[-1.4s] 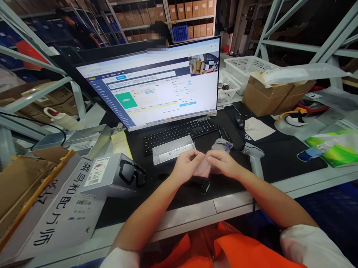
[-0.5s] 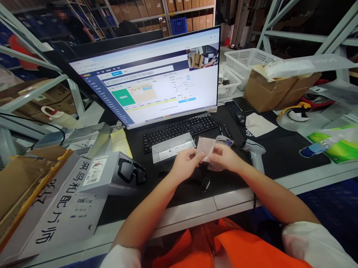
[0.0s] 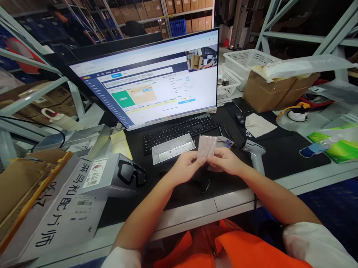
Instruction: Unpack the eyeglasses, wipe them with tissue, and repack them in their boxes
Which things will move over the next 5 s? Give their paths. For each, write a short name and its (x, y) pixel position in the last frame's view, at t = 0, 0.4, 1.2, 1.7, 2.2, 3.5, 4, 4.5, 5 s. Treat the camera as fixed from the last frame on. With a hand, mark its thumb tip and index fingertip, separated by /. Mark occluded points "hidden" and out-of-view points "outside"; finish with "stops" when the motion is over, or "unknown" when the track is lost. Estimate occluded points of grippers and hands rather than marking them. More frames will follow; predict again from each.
pink cloth in clear packet: (206, 147) (209, 150) (204, 159) (206, 165) (209, 164) (198, 161) (184, 193) (176, 196) (176, 198)
black glasses case: (194, 182) (194, 182) (194, 182) (194, 182) (194, 182) (194, 182) (179, 193) (177, 191) (182, 192)
left hand: (206, 158)/(205, 166) (208, 159)/(206, 167) (208, 158)/(209, 157) (206, 156)/(202, 163) (203, 154)/(205, 157) (173, 173)/(173, 175) (165, 194)/(165, 183) (172, 204)/(169, 186) (174, 213)/(170, 209)
right hand: (207, 157)/(210, 164) (207, 157)/(208, 162) (205, 159)/(203, 161) (205, 158)/(203, 162) (208, 154)/(214, 163) (203, 165)/(209, 171) (192, 194)/(196, 197) (181, 192)/(185, 191) (205, 188)/(201, 185)

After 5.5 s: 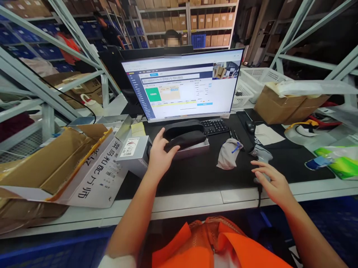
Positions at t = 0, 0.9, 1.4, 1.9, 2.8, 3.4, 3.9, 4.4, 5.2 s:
black glasses case: (185, 136) (188, 138) (175, 139) stops
grey drawstring pouch: (229, 153) (226, 154) (206, 152) (207, 158) (217, 135) (199, 136) (201, 132) stops
white protective sleeve: hidden hidden hidden hidden hidden (228, 123) (215, 140) (210, 140) (209, 141)
left hand: (177, 147)/(170, 150) (201, 155)/(201, 143) (208, 152)/(199, 130) (212, 156)/(208, 135) (198, 146)/(199, 130) (193, 144)/(193, 143) (203, 149)/(199, 130) (203, 155)/(201, 141) (200, 151)/(199, 130)
right hand: (257, 173)/(252, 173) (233, 140)/(232, 142) (216, 143)/(208, 142) (215, 146)/(211, 142) unknown

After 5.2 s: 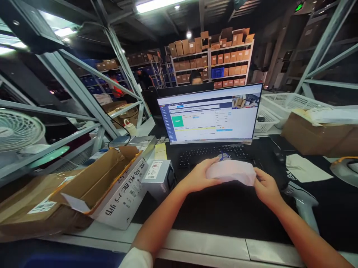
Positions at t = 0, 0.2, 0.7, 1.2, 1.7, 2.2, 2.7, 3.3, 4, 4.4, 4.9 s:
white protective sleeve: (231, 171) (235, 164) (210, 154) (199, 158) stops
pink-framed sunglasses: hidden hidden (247, 150) (240, 153) (237, 169) (236, 179) (229, 178) (224, 165) (223, 162) (224, 164) (237, 180)
white wiping tissue: (307, 169) (307, 169) (307, 169) (307, 169) (307, 169) (307, 169) (307, 169) (302, 173) outside (351, 142) (281, 150)
left hand: (221, 182)/(219, 158) (217, 170)/(216, 164) (195, 161)/(200, 162) (213, 169)/(203, 174) (210, 176)/(205, 175) (228, 189)/(229, 179) (224, 171)/(226, 173) (217, 166)/(219, 163) (215, 164)/(218, 161) (216, 166)/(218, 163) (235, 197)/(228, 190)
right hand: (247, 174)/(245, 174) (252, 168)/(249, 170) (273, 158)/(270, 159) (265, 160)/(262, 161) (259, 175)/(256, 172) (248, 176)/(245, 176) (252, 177)/(248, 184) (281, 157)/(288, 158) (355, 140)/outside outside (293, 139)/(287, 145)

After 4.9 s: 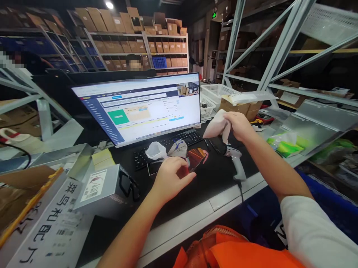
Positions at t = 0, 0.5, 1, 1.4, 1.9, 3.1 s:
pink-framed sunglasses: (193, 159) (178, 179) (175, 156) (156, 160) (160, 160) (129, 167)
white wiping tissue: (218, 126) (182, 166) (197, 171) (179, 172) (186, 169) (177, 149)
left hand: (194, 173)/(188, 170) (185, 173)/(181, 173) (179, 166)/(178, 148) (164, 165)/(162, 145) (169, 165)/(164, 150) (136, 164)/(126, 150)
right hand: (223, 116)/(221, 121) (194, 171)/(183, 167) (184, 159)/(190, 164) (159, 164)/(161, 168) (173, 164)/(183, 165) (174, 143)/(168, 144)

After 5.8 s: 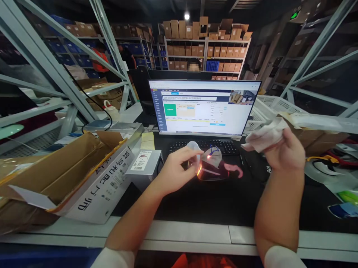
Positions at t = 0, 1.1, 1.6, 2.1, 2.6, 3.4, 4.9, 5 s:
pink-framed sunglasses: (213, 170) (215, 185) (213, 172) (219, 179) (214, 173) (203, 170) (205, 172) (207, 174)
white wiping tissue: (264, 137) (223, 177) (212, 163) (209, 157) (215, 162) (214, 176) (216, 173) (219, 172)
left hand: (198, 165)/(205, 154) (200, 174)/(208, 146) (201, 167)/(207, 159) (202, 174)/(217, 165) (200, 170)/(211, 153) (199, 169)/(204, 160) (202, 169)/(206, 163) (199, 167)/(204, 161)
right hand: (282, 124)/(253, 132) (211, 165)/(200, 148) (215, 164)/(214, 164) (215, 156)/(219, 171) (222, 161)/(225, 175) (215, 162)/(213, 174) (213, 170)/(213, 179) (217, 171)/(217, 178)

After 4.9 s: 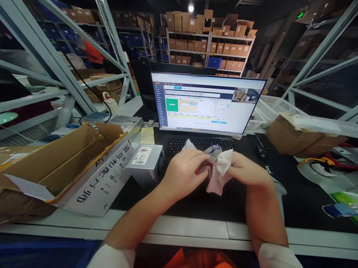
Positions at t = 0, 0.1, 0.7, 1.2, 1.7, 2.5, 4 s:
pink-framed sunglasses: (208, 169) (210, 171) (208, 165) (209, 166) (205, 160) (197, 145) (208, 159)
white wiping tissue: (220, 170) (222, 169) (220, 162) (223, 165) (217, 169) (200, 164) (230, 157)
left hand: (205, 165)/(210, 160) (203, 164)/(208, 158) (200, 159)/(204, 148) (199, 159)/(202, 153) (200, 160)/(204, 154) (185, 145)/(184, 138) (194, 155)/(203, 146)
right hand: (217, 167)/(216, 176) (220, 168)/(220, 175) (219, 161)/(209, 154) (222, 161)/(210, 154) (214, 160)/(211, 169) (195, 154)/(188, 147) (225, 152)/(217, 154)

